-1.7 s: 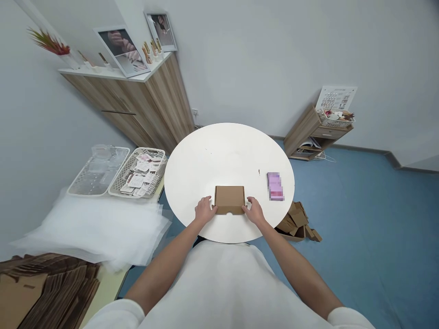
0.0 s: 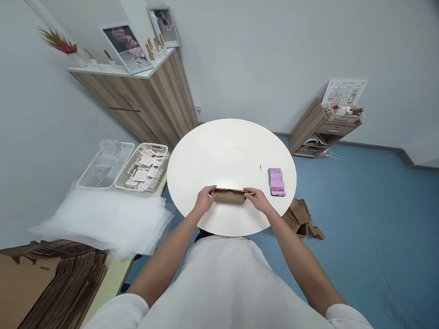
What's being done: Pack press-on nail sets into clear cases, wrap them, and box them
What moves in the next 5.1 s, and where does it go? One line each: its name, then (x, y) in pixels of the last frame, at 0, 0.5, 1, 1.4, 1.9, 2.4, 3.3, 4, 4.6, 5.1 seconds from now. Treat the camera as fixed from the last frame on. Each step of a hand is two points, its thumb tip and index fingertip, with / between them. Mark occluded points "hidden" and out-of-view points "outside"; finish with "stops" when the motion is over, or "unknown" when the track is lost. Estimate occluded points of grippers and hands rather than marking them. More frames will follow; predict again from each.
small brown cardboard box: (230, 196) (230, 196) (234, 200) (239, 205) (238, 210) (296, 231) hidden hidden hidden hidden
left hand: (216, 194)/(217, 187) (213, 189)/(212, 188) (214, 205)/(215, 197) (221, 209)/(219, 200) (235, 202)/(230, 197) (314, 223)/(305, 213) (234, 201)/(232, 194) (153, 223)/(154, 219) (135, 188)/(136, 186) (136, 178)/(140, 180)
right hand: (246, 195)/(243, 189) (246, 191)/(243, 190) (244, 207)/(245, 201) (248, 214)/(252, 210) (257, 209)/(259, 206) (337, 239)/(338, 235) (269, 198)/(271, 190) (178, 207)/(179, 206) (148, 183)/(146, 181) (144, 178)/(143, 174)

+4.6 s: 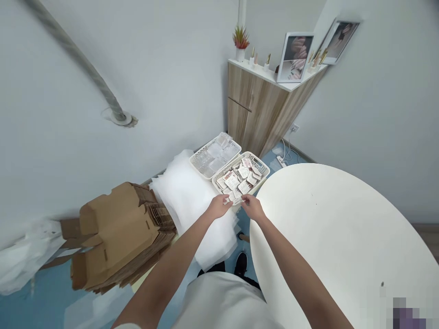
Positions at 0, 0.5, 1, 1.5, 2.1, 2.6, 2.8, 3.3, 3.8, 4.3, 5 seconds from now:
card of dark press-on nails: hidden hidden (232, 185) (234, 199) (282, 240) (306, 276) (313, 284) (328, 294) (301, 263) (283, 247) (271, 223)
left hand: (234, 203)/(231, 196) (230, 183)/(228, 183) (232, 182)/(233, 182) (228, 197)/(230, 199) (274, 251)/(270, 222) (296, 281)/(304, 256) (304, 288)/(311, 263) (317, 298)/(321, 273) (294, 269)/(297, 250) (275, 251)/(280, 236) (263, 231)/(265, 216)
right hand: (243, 203)/(241, 198) (235, 187)/(235, 181) (232, 184)/(231, 182) (243, 202)/(244, 194) (294, 243)/(291, 233) (325, 289)/(321, 276) (336, 302)/(330, 286) (345, 313)/(342, 295) (304, 279)/(310, 260) (286, 261)/(291, 246) (273, 240)/(282, 229)

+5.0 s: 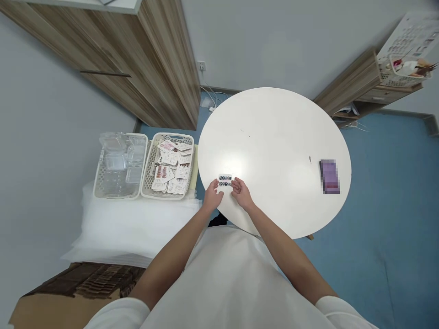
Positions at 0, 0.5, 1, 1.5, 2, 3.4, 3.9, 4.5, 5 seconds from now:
card of dark press-on nails: (225, 181) (219, 176) stops
clear hinged plastic case: hidden hidden hidden hidden hidden (132, 155) (120, 178) (204, 230) (282, 215)
left hand: (222, 193)/(218, 180) (215, 187)/(211, 174) (214, 189)/(209, 177) (215, 211)/(210, 202) (178, 235)/(174, 226) (114, 161)/(126, 158) (116, 190)/(93, 185) (192, 231)/(175, 210) (270, 231)/(260, 197)
right hand: (233, 194)/(235, 179) (225, 188)/(228, 173) (226, 191)/(231, 176) (239, 204)/(237, 194) (196, 214)/(194, 204) (136, 159)/(132, 145) (123, 174)/(125, 159) (216, 226)/(217, 216) (296, 221)/(295, 217)

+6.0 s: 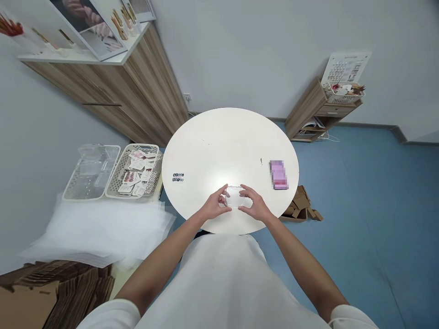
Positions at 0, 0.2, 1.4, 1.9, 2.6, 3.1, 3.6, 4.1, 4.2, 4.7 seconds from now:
left hand: (231, 209)/(228, 185) (230, 211)/(229, 188) (229, 207)/(228, 201) (228, 205)/(226, 200) (227, 202)/(227, 199) (226, 202)/(228, 196) (226, 202)/(225, 195) (183, 193)/(182, 186) (178, 190)/(176, 182) (175, 185)/(175, 172)
right hand: (240, 209)/(239, 194) (240, 211)/(238, 196) (244, 185)/(242, 188) (244, 199)/(244, 193) (237, 204)/(238, 198) (236, 205)/(238, 196) (238, 205)/(241, 193) (218, 198)/(217, 188) (210, 196)/(209, 186) (183, 185)/(184, 173)

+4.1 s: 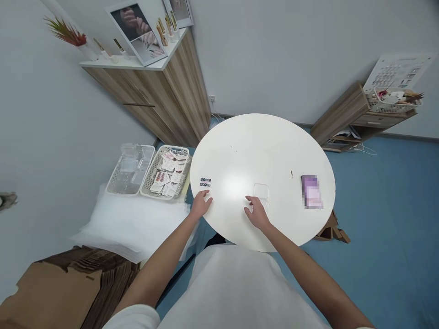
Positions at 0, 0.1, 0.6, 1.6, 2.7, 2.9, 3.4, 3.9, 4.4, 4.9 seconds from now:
card of dark press-on nails: (205, 182) (205, 182) (206, 182) (219, 188) (261, 206) (261, 206) (261, 206) (264, 209) (269, 216) (269, 211)
clear hinged plastic case: (260, 196) (260, 196) (260, 196) (260, 196) (260, 196) (260, 196) (261, 203) (265, 205) (270, 211) (269, 211)
left hand: (211, 198)/(209, 191) (205, 195)/(203, 187) (202, 188)/(202, 175) (214, 195)/(214, 179) (255, 214)/(256, 200) (255, 214)/(256, 198) (254, 212)/(255, 209) (257, 210)/(254, 204) (259, 217)/(257, 209) (257, 212)/(255, 207)
right hand: (247, 209)/(245, 198) (239, 206)/(237, 195) (209, 189)/(211, 177) (223, 196)/(224, 181) (264, 215)/(264, 201) (265, 215)/(265, 200) (266, 215)/(266, 202) (275, 207)/(272, 201) (278, 206)/(275, 199) (281, 211)/(276, 203)

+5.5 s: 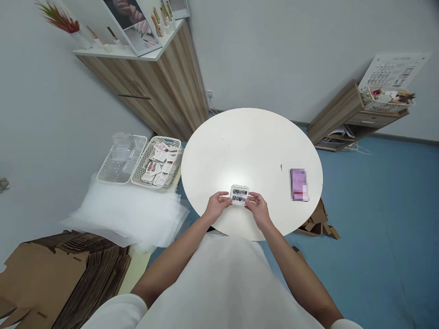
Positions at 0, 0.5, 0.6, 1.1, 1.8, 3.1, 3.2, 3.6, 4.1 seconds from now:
card of dark press-on nails: (239, 196) (206, 182) (200, 179) (192, 166) stops
clear hinged plastic case: (239, 196) (206, 181) (200, 179) (191, 166) stops
left hand: (231, 200)/(229, 194) (198, 187)/(200, 182) (193, 185)/(194, 179) (184, 168)/(187, 167) (184, 167)/(188, 166) (175, 226)/(174, 221) (169, 229)/(167, 222) (146, 224)/(146, 218) (142, 224)/(146, 219)
right hand: (247, 200)/(249, 195) (210, 185)/(215, 181) (204, 183)/(208, 179) (195, 173)/(200, 166) (196, 172)/(200, 165) (190, 214)/(189, 209) (183, 216)/(183, 211) (150, 218)/(152, 207) (145, 230)/(143, 220)

